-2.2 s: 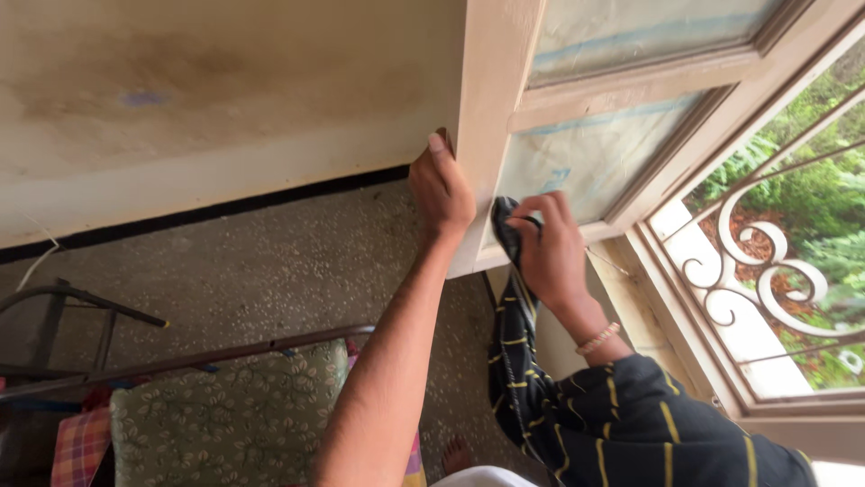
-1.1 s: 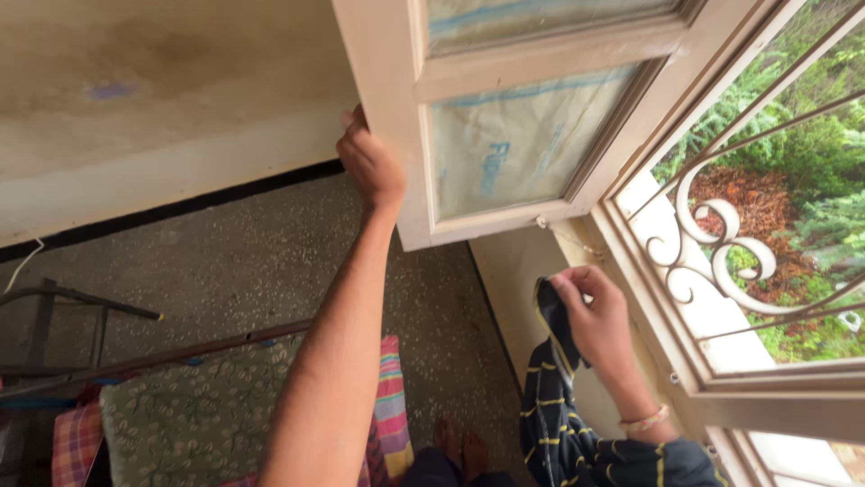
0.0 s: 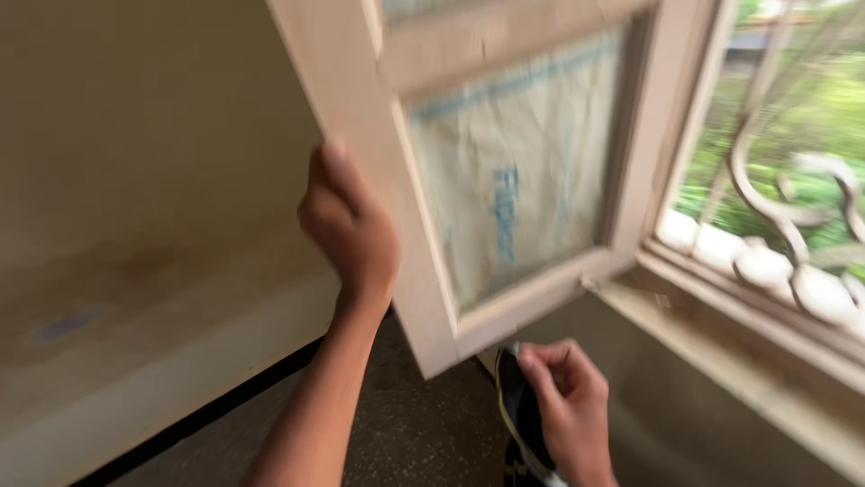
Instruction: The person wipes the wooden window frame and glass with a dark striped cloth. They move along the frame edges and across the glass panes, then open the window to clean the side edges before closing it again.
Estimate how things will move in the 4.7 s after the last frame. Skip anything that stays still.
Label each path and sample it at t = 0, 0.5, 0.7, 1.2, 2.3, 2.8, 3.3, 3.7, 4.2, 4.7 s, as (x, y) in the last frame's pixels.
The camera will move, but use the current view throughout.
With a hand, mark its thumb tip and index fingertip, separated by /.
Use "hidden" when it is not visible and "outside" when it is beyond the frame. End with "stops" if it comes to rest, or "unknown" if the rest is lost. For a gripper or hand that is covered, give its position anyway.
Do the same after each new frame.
black cloth with yellow stripes: (520, 419) outside outside (509, 456) outside (501, 474) outside outside outside (480, 477)
left hand: (337, 155)/(361, 180) (401, 146)/(391, 159) (407, 155)/(397, 166) (414, 172)/(408, 180) (381, 179)/(399, 168) (376, 179)/(399, 162) (382, 184)/(412, 191) (392, 184)/(418, 185) (391, 199)/(409, 174) (463, 206)/(451, 188)
right hand: (532, 359)/(531, 362) (466, 224)/(463, 217) (451, 190)/(442, 172) (413, 92)/(435, 49) (425, 215)/(414, 213) (398, 167)/(398, 173) (432, 270)/(428, 272) (432, 185)/(431, 196) (428, 254)/(429, 266) (482, 313)/(484, 311)

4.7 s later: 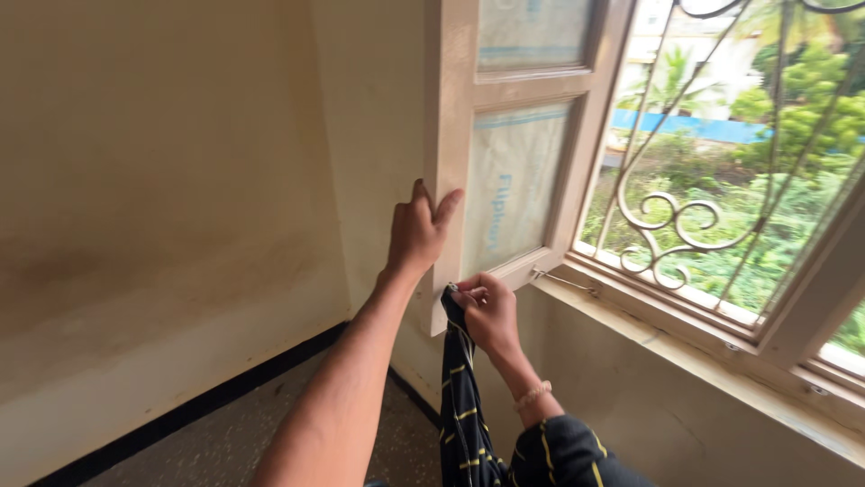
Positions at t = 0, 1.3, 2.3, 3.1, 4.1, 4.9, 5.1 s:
black cloth with yellow stripes: (480, 433) outside outside hidden outside outside outside
left hand: (459, 191)/(436, 188) outside outside outside outside outside outside
right hand: (458, 294)/(460, 291) outside outside outside outside outside outside

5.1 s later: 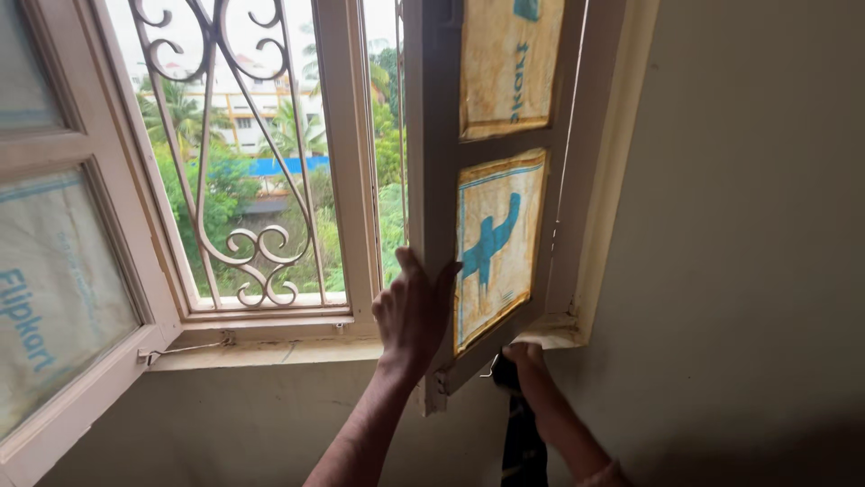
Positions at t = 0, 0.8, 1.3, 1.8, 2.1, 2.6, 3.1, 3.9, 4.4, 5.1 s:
black cloth with yellow stripes: (522, 433) outside outside outside outside (602, 481) outside (480, 401) (484, 362) (450, 357)
wooden window shutter with blue f logo: (484, 169) (491, 113) (502, 107) (508, 123) (493, 167) (490, 197) (482, 222) (495, 149) (497, 125) (503, 121)
left hand: (453, 260)/(414, 258) (450, 231)/(409, 202) (457, 218)/(440, 203) (457, 226)/(426, 191) (441, 234)/(420, 225) (421, 245)/(406, 244) (414, 251)/(405, 250) (407, 248)/(400, 249) (393, 242)/(407, 261) (397, 242)/(409, 257)
right hand: (511, 349)/(509, 353) (764, 360)/(729, 353) outside (834, 286)/(818, 301) (768, 203)/(752, 205) (531, 261)/(532, 250) (443, 341)/(450, 338) (411, 223)/(408, 213) (407, 217)/(412, 221) (436, 283)/(430, 278)

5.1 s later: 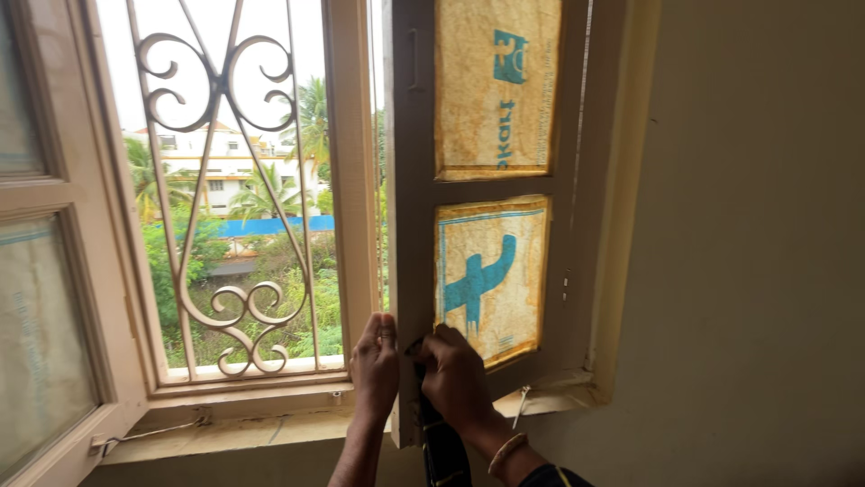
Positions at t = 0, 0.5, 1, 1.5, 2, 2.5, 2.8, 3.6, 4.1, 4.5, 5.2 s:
black cloth with yellow stripes: (446, 446) (466, 482) outside outside outside outside outside outside outside outside outside
wooden window shutter with blue f logo: (489, 196) (481, 202) (486, 231) (483, 235) (484, 282) (487, 304) (491, 297) (489, 296) (486, 298) (491, 289) (498, 258)
left hand: (385, 316)/(397, 333) (386, 323)/(397, 336) (394, 322)/(399, 325) (390, 317)/(398, 327) (390, 369)/(395, 400) (389, 365)/(400, 388) (388, 363)/(390, 398) (400, 378)/(397, 382) (397, 373)/(397, 381) (400, 375)/(399, 380) (405, 371)/(403, 380)
right hand: (428, 360)/(422, 355) (433, 369)/(425, 366) (428, 373)/(428, 363) (433, 364)/(430, 360) (415, 339)/(419, 346) (417, 372)/(421, 373) (409, 292)/(414, 299) (429, 306)/(427, 307) (427, 316)/(429, 317) (429, 392)/(434, 385) (439, 278)/(439, 280)

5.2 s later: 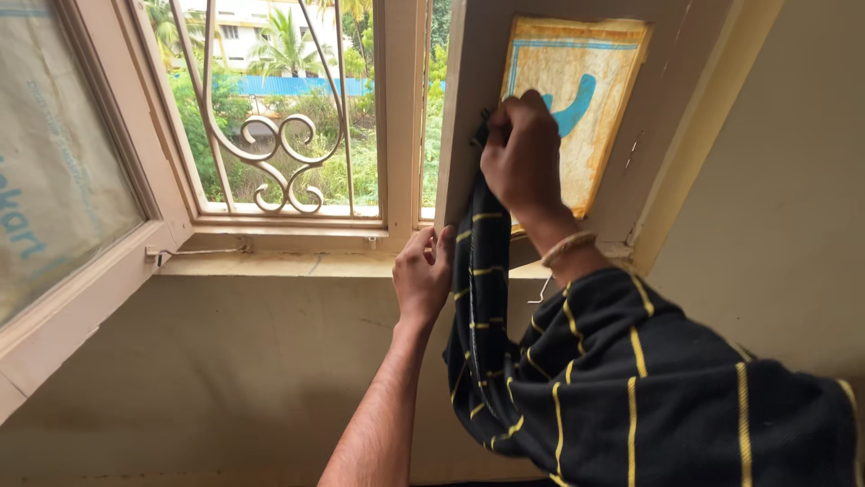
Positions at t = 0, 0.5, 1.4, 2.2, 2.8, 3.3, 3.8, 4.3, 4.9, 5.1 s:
black cloth with yellow stripes: (595, 372) (577, 426) (569, 396) (572, 437) outside outside outside outside (521, 407) (550, 383)
wooden window shutter with blue f logo: (568, 108) (557, 130) (568, 109) (636, 75) (751, 36) (778, 43) (743, 68) (750, 110) (845, 164) (845, 164)
left hand: (447, 227)/(441, 237) (447, 232)/(442, 240) (444, 244)/(441, 230) (516, 285)/(500, 273) (696, 275)/(675, 271) (757, 267)/(753, 250) (751, 272)/(755, 261) (703, 308)/(714, 311) (515, 210)/(516, 206) (586, 141)/(584, 127)
right hand: (498, 125)/(498, 127) (474, 228)/(477, 229) (439, 151)/(444, 148) (507, 217)/(515, 217) (827, 138)/(844, 138) outside outside (757, 247)/(769, 246) (544, 410)/(537, 418) (544, 428)/(542, 434)

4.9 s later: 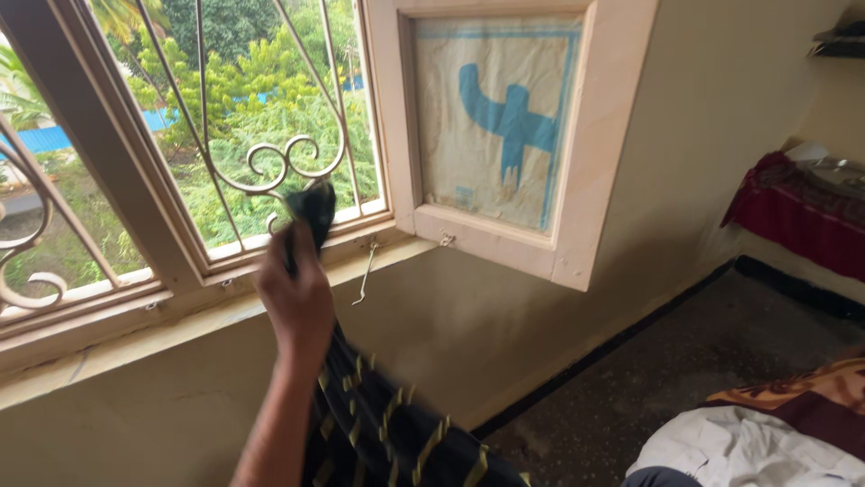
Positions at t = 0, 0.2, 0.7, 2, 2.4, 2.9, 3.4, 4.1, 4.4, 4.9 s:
black cloth with yellow stripes: (372, 406) (374, 377) (401, 303) (538, 236) (536, 250) (536, 269) (495, 285) (523, 312) (519, 311) (507, 321)
wooden window shutter with blue f logo: (497, 122) (497, 122) (497, 122) (490, 12) (496, 19) (486, 25) (471, 40) (462, 64) (453, 72) (464, 79)
left hand: (303, 227)/(307, 222) (326, 150)/(324, 136) (474, 136)/(469, 117) (617, 82)/(603, 51) (614, 56)/(588, 63) (611, 37)/(587, 46) (580, 124)/(575, 117) (567, 154)/(564, 144) (566, 147)/(561, 141) (564, 185)/(561, 181)
right hand: (417, 390)/(414, 400) (423, 405)/(424, 411) (625, 142)/(678, 114) (659, 43)/(614, 82) (660, 45)/(609, 71) (655, 61)/(606, 71) (626, 108)/(586, 110) (600, 155)/(577, 158) (597, 150)/(576, 149) (618, 139)/(570, 160)

